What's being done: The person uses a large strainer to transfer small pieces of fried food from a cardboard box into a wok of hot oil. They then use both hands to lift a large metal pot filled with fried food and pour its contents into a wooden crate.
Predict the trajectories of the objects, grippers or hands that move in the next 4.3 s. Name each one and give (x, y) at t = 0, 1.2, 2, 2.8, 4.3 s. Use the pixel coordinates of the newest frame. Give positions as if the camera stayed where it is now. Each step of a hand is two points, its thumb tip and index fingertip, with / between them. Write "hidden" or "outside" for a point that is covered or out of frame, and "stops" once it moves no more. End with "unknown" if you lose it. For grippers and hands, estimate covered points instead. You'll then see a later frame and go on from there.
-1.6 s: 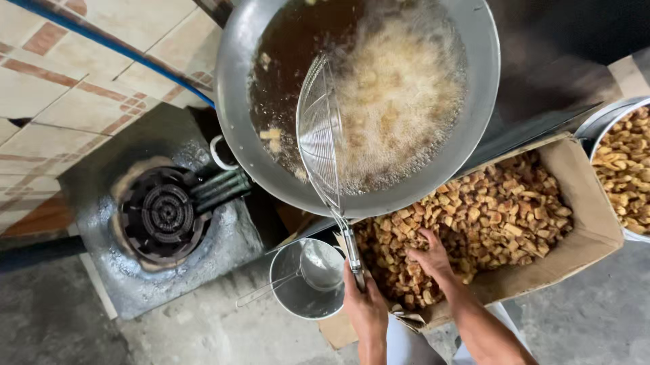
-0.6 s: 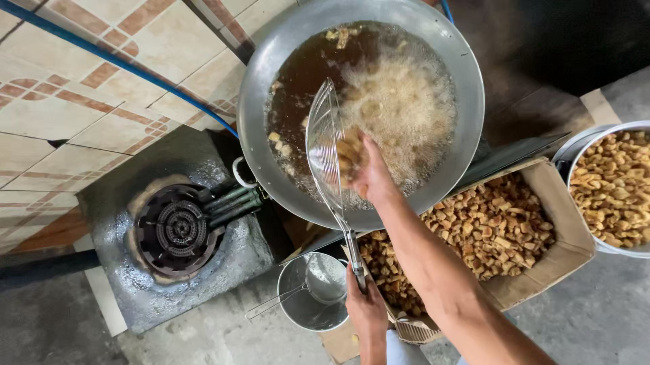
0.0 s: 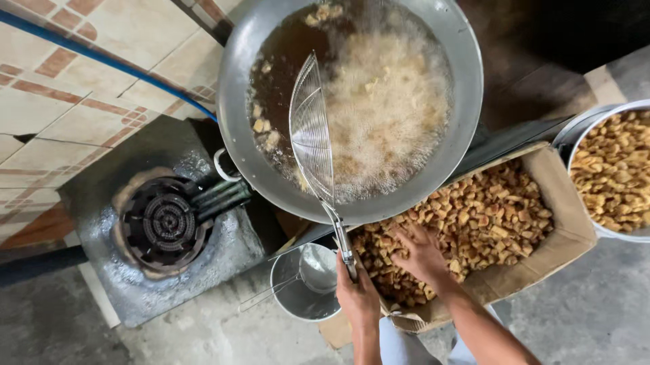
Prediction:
large wire strainer: (315, 152) (317, 156) (314, 159) (317, 155) (323, 165)
handful of fried food pieces: hidden (399, 242) (337, 150) hidden hidden
left hand: (359, 269)/(337, 251) (363, 270)/(343, 256) (359, 268)/(338, 252) (363, 267)/(342, 251) (369, 282)/(351, 266)
right hand: (391, 259)/(394, 228) (393, 253)/(397, 229) (341, 143)/(345, 132) (399, 239)/(426, 211) (414, 259)/(414, 244)

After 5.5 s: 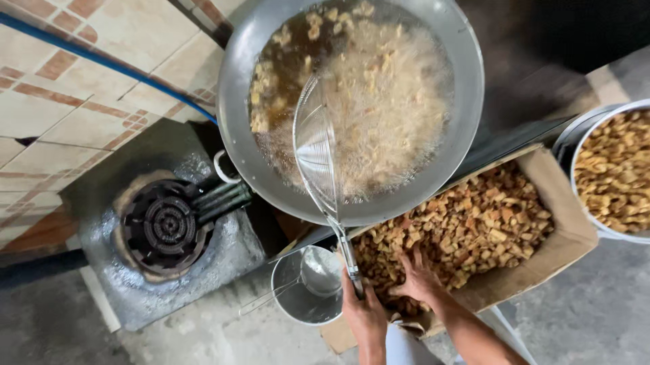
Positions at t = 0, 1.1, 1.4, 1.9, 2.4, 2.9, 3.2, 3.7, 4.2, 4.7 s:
large wire strainer: (319, 170) (318, 173) (316, 173) (305, 147) (301, 142) (315, 160) (321, 160) (308, 162) (314, 166) (312, 156)
handful of fried food pieces: hidden (405, 275) (415, 270) (332, 144) hidden hidden hidden hidden hidden hidden
handful of fried food pieces: hidden hidden hidden hidden hidden hidden hidden hidden (407, 263) (368, 191)
left hand: (365, 284)/(345, 265) (368, 289)/(348, 272) (365, 292)/(345, 275) (355, 267)/(334, 246) (348, 260)/(327, 241) (366, 278)/(345, 263) (371, 279)/(352, 264) (364, 279)/(343, 266) (362, 284)/(342, 267) (362, 275)/(339, 253)
right hand: (391, 295)/(399, 247) (400, 285)/(401, 259) (416, 262)/(410, 256) (340, 120)/(330, 124) (391, 248)/(398, 256) (391, 292)/(390, 250) (379, 276)/(390, 239) (390, 288)/(389, 253) (401, 271)/(395, 256) (371, 159)/(366, 175)

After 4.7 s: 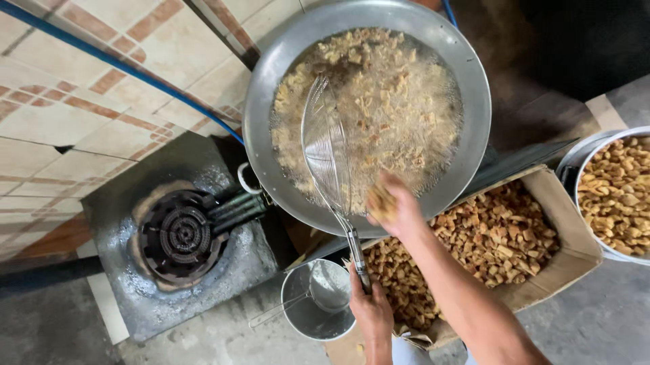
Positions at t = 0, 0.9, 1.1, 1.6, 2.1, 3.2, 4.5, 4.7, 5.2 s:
large wire strainer: (328, 170) (332, 166) (327, 168) (330, 165) (333, 179) (309, 149) (324, 172) (327, 174) (323, 163)
handful of fried food pieces: hidden hidden hidden hidden hidden hidden (413, 281) (431, 284) (349, 173)
left hand: (373, 283)/(351, 261) (378, 284)/(357, 264) (377, 286)/(356, 268) (379, 284)/(358, 265) (383, 295)/(364, 276) (356, 265)/(332, 245) (377, 294)/(357, 278) (377, 295)/(359, 276) (374, 282)/(353, 260)
right hand: (384, 173)/(379, 188) (423, 246)/(456, 218) (413, 250)/(437, 223) (422, 262)/(415, 244) (415, 259)/(426, 242) (389, 255)/(385, 252) (414, 294)/(411, 273) (416, 278)/(414, 269) (350, 154)/(350, 142)

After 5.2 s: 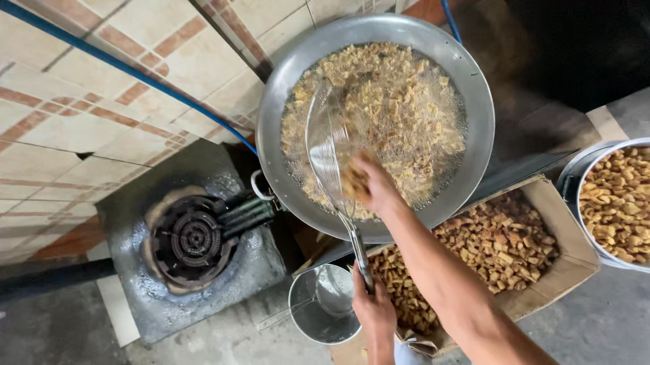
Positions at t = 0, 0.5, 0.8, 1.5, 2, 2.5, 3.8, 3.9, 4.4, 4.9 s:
large wire strainer: (330, 170) (308, 162) (331, 165) (412, 172) (420, 189) (413, 177) hidden hidden hidden hidden
left hand: (376, 282)/(357, 261) (366, 263)/(341, 243) (392, 264)/(372, 246) (469, 267)/(462, 263) (469, 284)/(445, 268) (473, 285)/(443, 271) outside outside outside outside
right hand: (355, 163)/(356, 151) (386, 242)/(384, 233) (409, 280)/(395, 268) (482, 306)/(490, 288) (482, 307)/(491, 290) (470, 302)/(485, 276) outside outside outside outside

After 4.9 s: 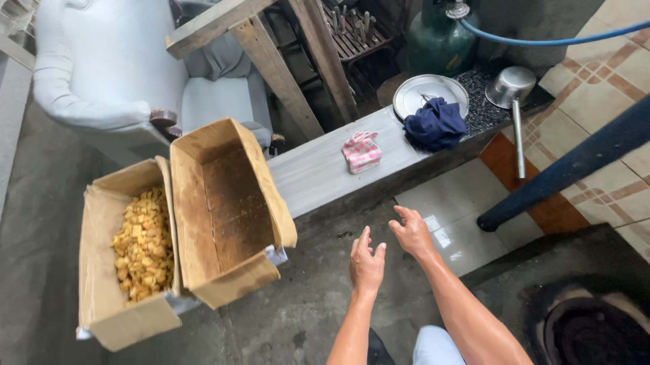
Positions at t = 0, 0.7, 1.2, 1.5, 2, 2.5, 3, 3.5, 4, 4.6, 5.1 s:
pink and white cloth: (361, 152) (351, 159) (379, 181) (439, 240) outside outside outside outside hidden hidden outside
left hand: (384, 246)/(367, 227) (354, 179)/(349, 171) (380, 181)/(392, 184) (438, 249)/(444, 264) outside outside outside outside outside outside outside
right hand: (392, 222)/(398, 206) (364, 169)/(371, 169) (394, 195)/(384, 190) (447, 266)/(448, 260) outside outside outside outside outside outside outside

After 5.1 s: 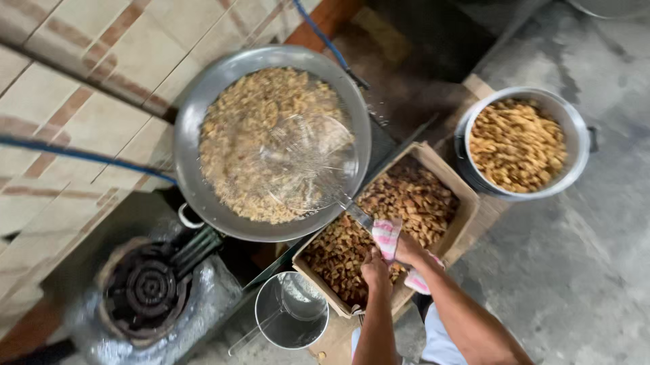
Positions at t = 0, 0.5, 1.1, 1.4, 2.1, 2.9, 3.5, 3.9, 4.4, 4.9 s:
large wire strainer: (317, 174) (317, 173) (317, 170) (316, 170) (319, 174) (287, 184) stops
pink and white cloth: (396, 248) (422, 289) (405, 260) (418, 278) (432, 289) (409, 242) (321, 255) (265, 325) outside outside
left hand: (374, 248)/(380, 247) (371, 237)/(376, 241) (369, 235)/(377, 238) (371, 232)/(379, 241) (373, 235)/(382, 241) (412, 246)/(403, 226) (319, 277)/(328, 251) (259, 360)/(276, 337) outside outside
right hand: (378, 239)/(381, 235) (417, 279)/(409, 268) (402, 267)/(401, 270) (410, 269)/(406, 270) (426, 301)/(416, 286) (413, 248)/(404, 240) (338, 257)/(329, 267) (278, 332)/(278, 325) outside outside

